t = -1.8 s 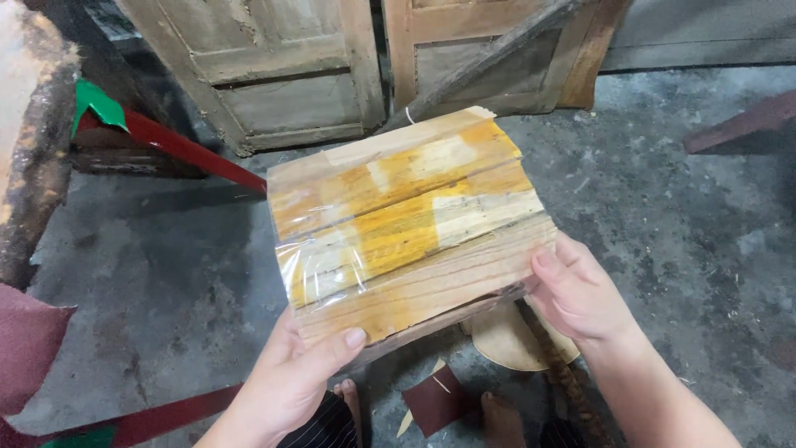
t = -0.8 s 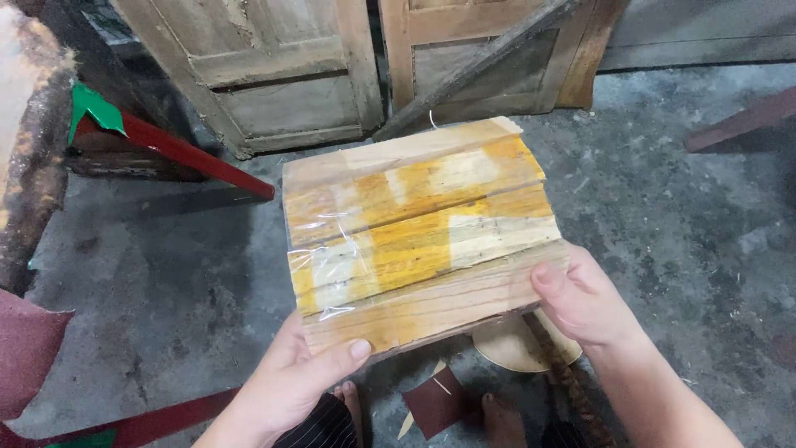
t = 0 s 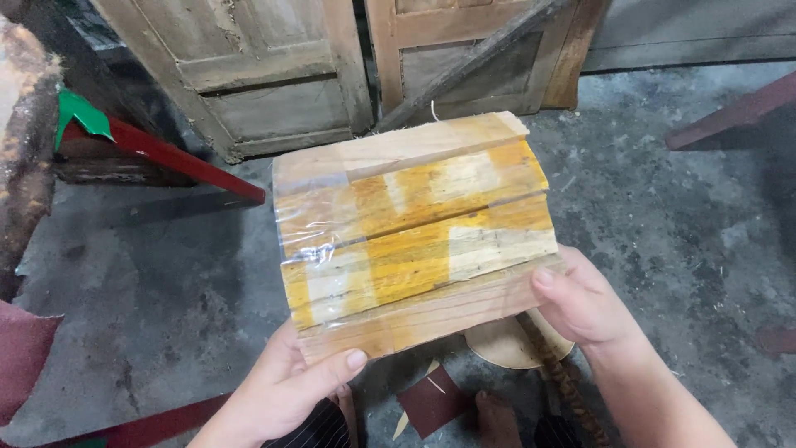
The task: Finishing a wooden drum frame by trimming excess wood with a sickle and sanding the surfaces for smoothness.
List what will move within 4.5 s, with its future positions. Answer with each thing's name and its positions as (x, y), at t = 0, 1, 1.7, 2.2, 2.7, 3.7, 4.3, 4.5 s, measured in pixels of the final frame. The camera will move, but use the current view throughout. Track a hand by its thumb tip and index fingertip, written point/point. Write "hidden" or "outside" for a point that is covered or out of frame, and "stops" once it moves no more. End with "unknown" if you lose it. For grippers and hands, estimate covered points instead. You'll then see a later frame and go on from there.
wooden slat drum frame: (417, 236) (418, 239) (386, 265) (367, 281) (354, 277) stops
long-handled sickle: (537, 342) (537, 342) (537, 342) (498, 288) (520, 326) (430, 296) (437, 284) (420, 320)
left hand: (360, 357)/(372, 306) (365, 352)/(377, 295) (341, 303)/(347, 263) (338, 308)/(348, 264) (329, 307)/(336, 259) (320, 323)/(323, 271) stops
right hand: (532, 274)/(489, 247) (523, 276)/(492, 235) (517, 217)/(497, 218) (514, 307)/(517, 299) (538, 341)/(531, 320) (499, 339)/(506, 324) (498, 340)/(503, 327) (495, 343)/(501, 331)

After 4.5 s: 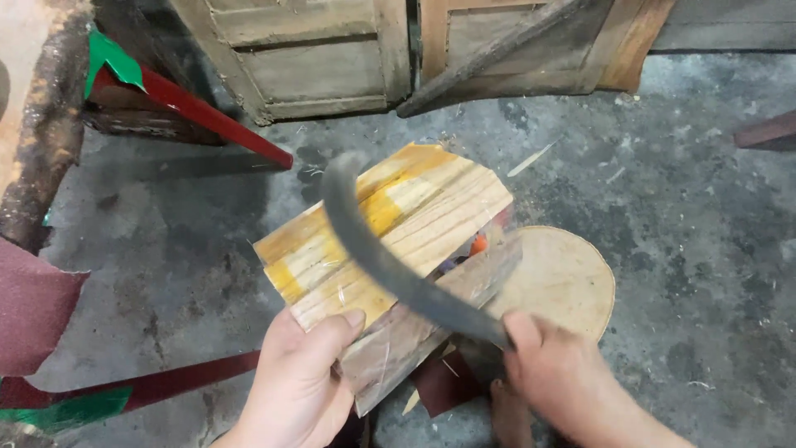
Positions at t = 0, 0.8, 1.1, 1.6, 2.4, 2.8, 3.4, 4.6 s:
wooden slat drum frame: (389, 268) (391, 274) (393, 279) (394, 278) (387, 279) (387, 272) (383, 270) (391, 212)
long-handled sickle: (460, 317) (458, 334) (454, 334) (469, 307) (482, 286) (450, 317) (439, 362) (495, 248)
left hand: (356, 313)/(359, 254) (355, 319)/(359, 259) (356, 314)/(361, 256) (359, 314)/(365, 258) (363, 308)/(369, 250) (367, 302)/(372, 246) (370, 304)/(372, 251) (379, 313)/(386, 291)
right hand: (524, 341)/(531, 329) (516, 343)/(524, 333) (516, 344)/(524, 332) (521, 369)/(526, 362) (522, 342)/(522, 334) (510, 350)/(510, 340) (501, 339)/(490, 308) (514, 225)/(503, 214)

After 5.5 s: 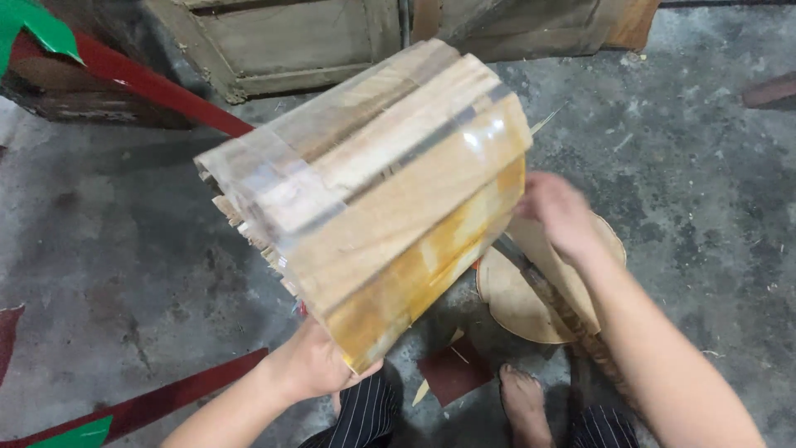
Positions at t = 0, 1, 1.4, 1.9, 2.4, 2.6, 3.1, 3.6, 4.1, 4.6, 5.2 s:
wooden slat drum frame: (371, 199) (428, 219) (425, 221) (419, 222) (420, 225) (418, 223) (329, 215) (297, 204) (384, 240) stops
small maroon sandpaper sheet: (454, 370) (454, 370) (454, 370) (454, 370) (454, 370) (454, 370) (454, 370) (447, 386) (592, 223) (456, 184) (440, 220)
left hand: (387, 351)/(379, 309) (348, 233)/(326, 193) (343, 245)/(336, 202) (338, 240)/(333, 200) (358, 247)/(339, 208) (349, 250)/(333, 214) (271, 231)/(259, 210) (252, 240)/(232, 211) (346, 242)/(341, 217) (370, 256)/(351, 211) (360, 231)/(348, 211)
right hand: (541, 177)/(517, 177) (626, 158)/(481, 182) (627, 182)/(501, 188) (596, 219)/(515, 211) (555, 222)/(517, 218) (550, 208)/(512, 232) (477, 231)/(475, 229) (454, 371)/(448, 367) (585, 243)/(607, 223) (473, 224)/(464, 192) (437, 242)/(424, 211)

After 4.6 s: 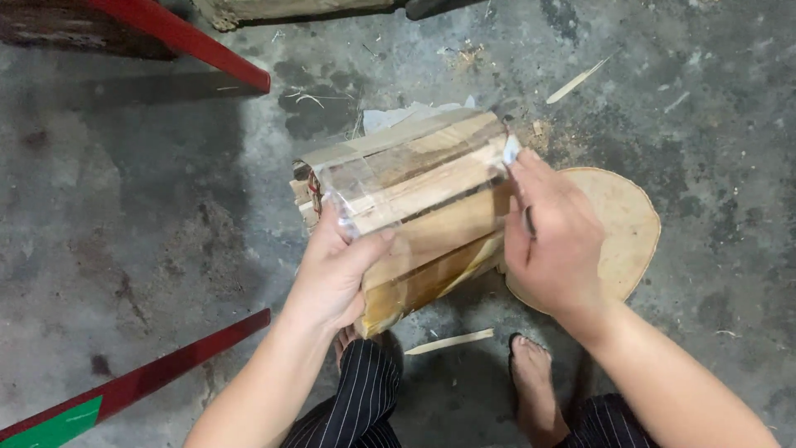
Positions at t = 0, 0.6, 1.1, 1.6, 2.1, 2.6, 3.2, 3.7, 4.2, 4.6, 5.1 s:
wooden slat drum frame: (408, 215) (407, 211) (408, 212) (405, 213) (410, 212) (414, 225) (416, 226) (362, 182) (388, 158) (402, 125) (424, 153)
small maroon sandpaper sheet: (512, 156) (482, 197) (479, 192) (460, 211) (441, 259) (450, 184) (489, 219) (457, 300) (429, 236) (450, 197) (484, 212)
left hand: (394, 236)/(371, 177) (382, 204)/(366, 177) (376, 209)/(361, 185) (376, 216)/(377, 184) (374, 216)/(362, 201) (390, 197)/(375, 177) (374, 188)/(379, 174) (430, 187)/(384, 137) (398, 235)/(387, 142) (354, 204)/(336, 210) (362, 252)/(359, 223)
right hand: (520, 203)/(513, 162) (468, 218)/(456, 180) (464, 210)/(448, 183) (450, 245)/(430, 198) (452, 268)/(409, 255) (448, 202)/(428, 170) (518, 225)/(493, 212) (481, 295)/(467, 294) (459, 221)/(454, 199) (477, 165)/(476, 109) (508, 181)/(502, 172)

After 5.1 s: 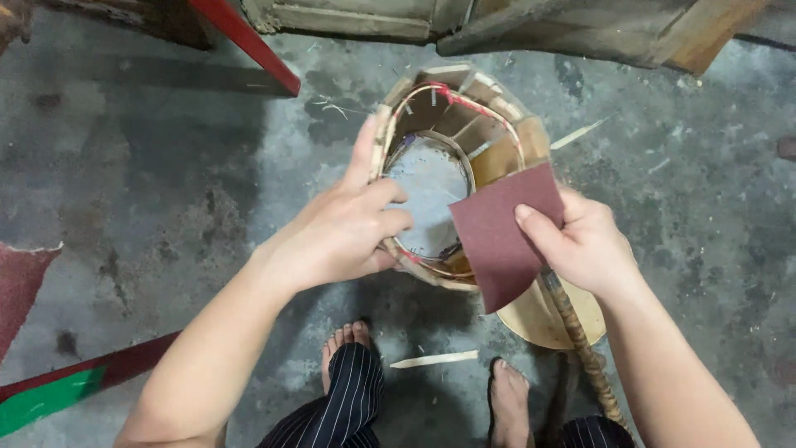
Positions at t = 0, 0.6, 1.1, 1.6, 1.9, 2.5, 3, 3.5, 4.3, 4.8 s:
wooden slat drum frame: (458, 178) (419, 196) (423, 235) (425, 223) (471, 213) (467, 243) (473, 246) (490, 221) (522, 213) (526, 296)
small maroon sandpaper sheet: (507, 236) (485, 291) (478, 280) (471, 268) stops
left hand: (389, 258)/(392, 231) (352, 261)/(374, 250) (373, 326)/(359, 197) (312, 126)/(411, 123) (319, 145)/(398, 110) (336, 184)/(406, 150) (360, 192)/(423, 152) (341, 196)/(411, 125) (385, 181)/(413, 93) (446, 297)/(418, 189)
right hand: (527, 213)/(520, 205) (476, 301)/(472, 287) (446, 320)/(481, 256) (455, 320)/(466, 277) (554, 262)/(604, 206) (570, 308)/(575, 211) (567, 297)/(561, 212) (590, 254)/(600, 173) (590, 238)/(589, 154) (620, 313)/(621, 236)

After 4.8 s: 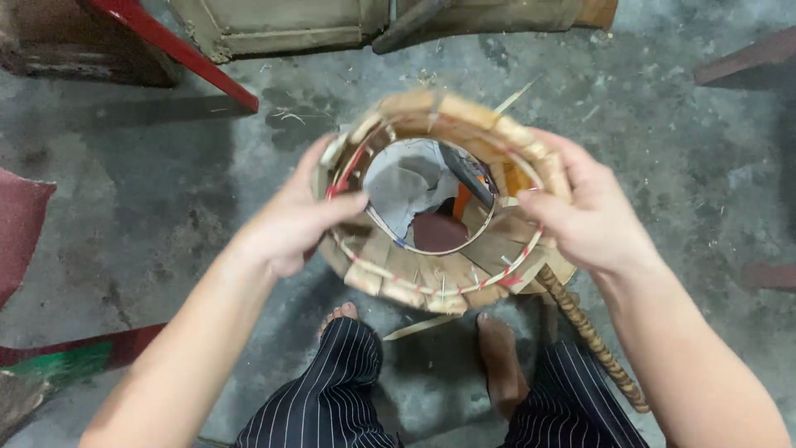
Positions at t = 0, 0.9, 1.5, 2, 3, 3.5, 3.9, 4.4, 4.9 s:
wooden slat drum frame: (445, 202) (398, 185) (385, 203) (352, 264) (409, 272) (314, 273) (318, 276) (331, 277) (399, 257)
long-handled sickle: (553, 286) (553, 286) (553, 286) (491, 206) (482, 191) (502, 213) stops
small maroon sandpaper sheet: (439, 231) (439, 231) (439, 231) (439, 231) (439, 231) (439, 231) (439, 231) (379, 189) (427, 171)
white plastic bag: (408, 184) (408, 184) (408, 184) (408, 184) (408, 184) (380, 150) (378, 148) (381, 142) (384, 141)
left hand: (370, 204)/(345, 135) (332, 202)/(321, 158) (314, 219)/(266, 169) (281, 289)/(276, 234) (346, 280)/(346, 238) (237, 300)/(228, 248) (242, 300)/(233, 252) (259, 303)/(247, 258) (330, 274)/(333, 228)
right hand: (523, 201)/(515, 140) (448, 153)/(448, 125) (447, 168)/(446, 138) (464, 186)/(475, 203) (465, 225)/(453, 220) (395, 215)/(410, 236) (388, 185)/(412, 201) (390, 165)/(414, 174) (422, 150)/(435, 140)

